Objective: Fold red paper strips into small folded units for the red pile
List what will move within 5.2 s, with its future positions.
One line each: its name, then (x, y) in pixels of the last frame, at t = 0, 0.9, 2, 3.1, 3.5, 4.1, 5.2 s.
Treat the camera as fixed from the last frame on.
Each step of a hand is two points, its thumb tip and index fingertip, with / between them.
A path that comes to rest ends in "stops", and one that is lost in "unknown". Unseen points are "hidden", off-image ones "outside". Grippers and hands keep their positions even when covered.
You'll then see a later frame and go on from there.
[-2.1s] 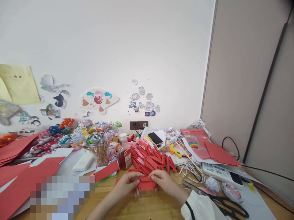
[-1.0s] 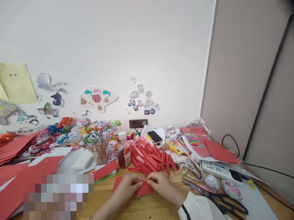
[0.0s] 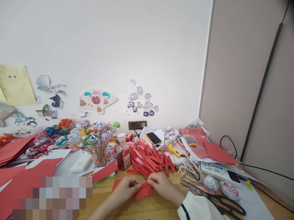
red paper strip: (142, 190) (143, 178) (143, 176) (144, 184) (145, 183) stops
left hand: (143, 184)/(139, 191) (143, 178)/(139, 177) (138, 173)/(138, 173) (145, 180)/(142, 184) (144, 178)/(141, 183) (144, 180)/(144, 184) (145, 182)/(141, 179)
right hand: (149, 181)/(148, 188) (147, 181)/(147, 183) (150, 173)/(146, 173) (147, 182)/(146, 186) (148, 181)/(145, 184) (145, 184)/(144, 185) (144, 185)/(145, 182)

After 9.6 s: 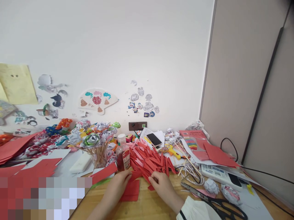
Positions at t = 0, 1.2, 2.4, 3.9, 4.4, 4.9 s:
red paper strip: (140, 173) (143, 187) (144, 185) (143, 179) stops
left hand: (133, 173)/(134, 179) (145, 187)/(146, 191) unknown
right hand: (150, 177)/(150, 182) (147, 183)/(146, 182) (149, 179)/(148, 178) (149, 178)/(149, 175) stops

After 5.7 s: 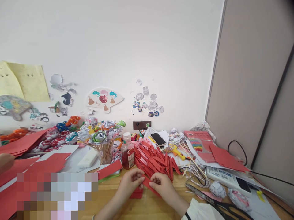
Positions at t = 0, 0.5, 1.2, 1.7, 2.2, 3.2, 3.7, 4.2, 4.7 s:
red paper strip: (148, 184) (148, 183) (148, 183) (148, 183) (148, 183) (142, 170) (144, 171) (146, 181) (146, 182)
left hand: (147, 178)/(144, 176) (146, 175)/(143, 178) (147, 175)/(142, 185) (147, 175)/(143, 186) (147, 176)/(144, 187) (134, 163)/(132, 172) (137, 165)/(135, 174) (145, 179)/(147, 185) (148, 179)/(148, 186)
right hand: (150, 185)/(150, 185) (150, 184)/(150, 184) (149, 184)/(150, 183) (149, 184)/(149, 184) (148, 184)/(149, 184) (150, 180)/(153, 188) (152, 177)/(152, 181) (151, 181)/(150, 177) (151, 180)/(153, 176)

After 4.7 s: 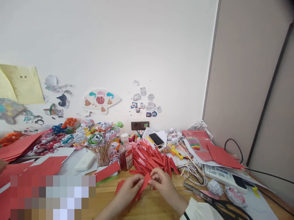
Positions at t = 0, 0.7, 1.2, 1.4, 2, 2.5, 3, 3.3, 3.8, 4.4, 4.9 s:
red paper strip: (145, 183) (145, 185) (145, 187) (144, 186) (144, 187) (144, 184) (146, 182) (146, 179) (148, 173) (145, 181) (143, 176)
left hand: (147, 180)/(146, 187) (146, 181)/(146, 191) (147, 183)/(146, 193) (147, 188)/(146, 193) (146, 193)/(145, 194) (147, 190)/(144, 194) (146, 191)/(142, 194) (146, 184)/(140, 190) (142, 173)/(139, 180) (145, 174)/(145, 186) (144, 176)/(143, 186)
right hand: (149, 181)/(151, 177) (148, 181)/(151, 178) (147, 184)/(149, 178) (148, 185)/(149, 179) (149, 186)/(148, 179) (151, 180)/(151, 174) (153, 175)/(153, 170) (153, 173)/(153, 173) (157, 168)/(157, 165) (149, 188)/(144, 182) (146, 190)/(143, 190)

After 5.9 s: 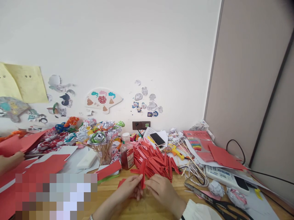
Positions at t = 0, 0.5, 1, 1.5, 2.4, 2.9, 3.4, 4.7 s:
red paper strip: (143, 174) (144, 174) (146, 174) (145, 175) (147, 174) (148, 173) (151, 182) (152, 195)
left hand: (144, 173)/(143, 185) (145, 179)/(144, 186) (148, 184)/(147, 188) (148, 181)/(146, 186) (152, 188)/(149, 187) (152, 188)/(149, 185) (147, 184)/(143, 186) (149, 182)/(144, 188)
right hand: (148, 188)/(144, 186) (149, 186)/(148, 188) (148, 187)/(147, 186) (147, 187)/(147, 187) (150, 186)/(149, 186) (150, 185)/(148, 184) (157, 171)/(156, 162) (151, 184)/(146, 183)

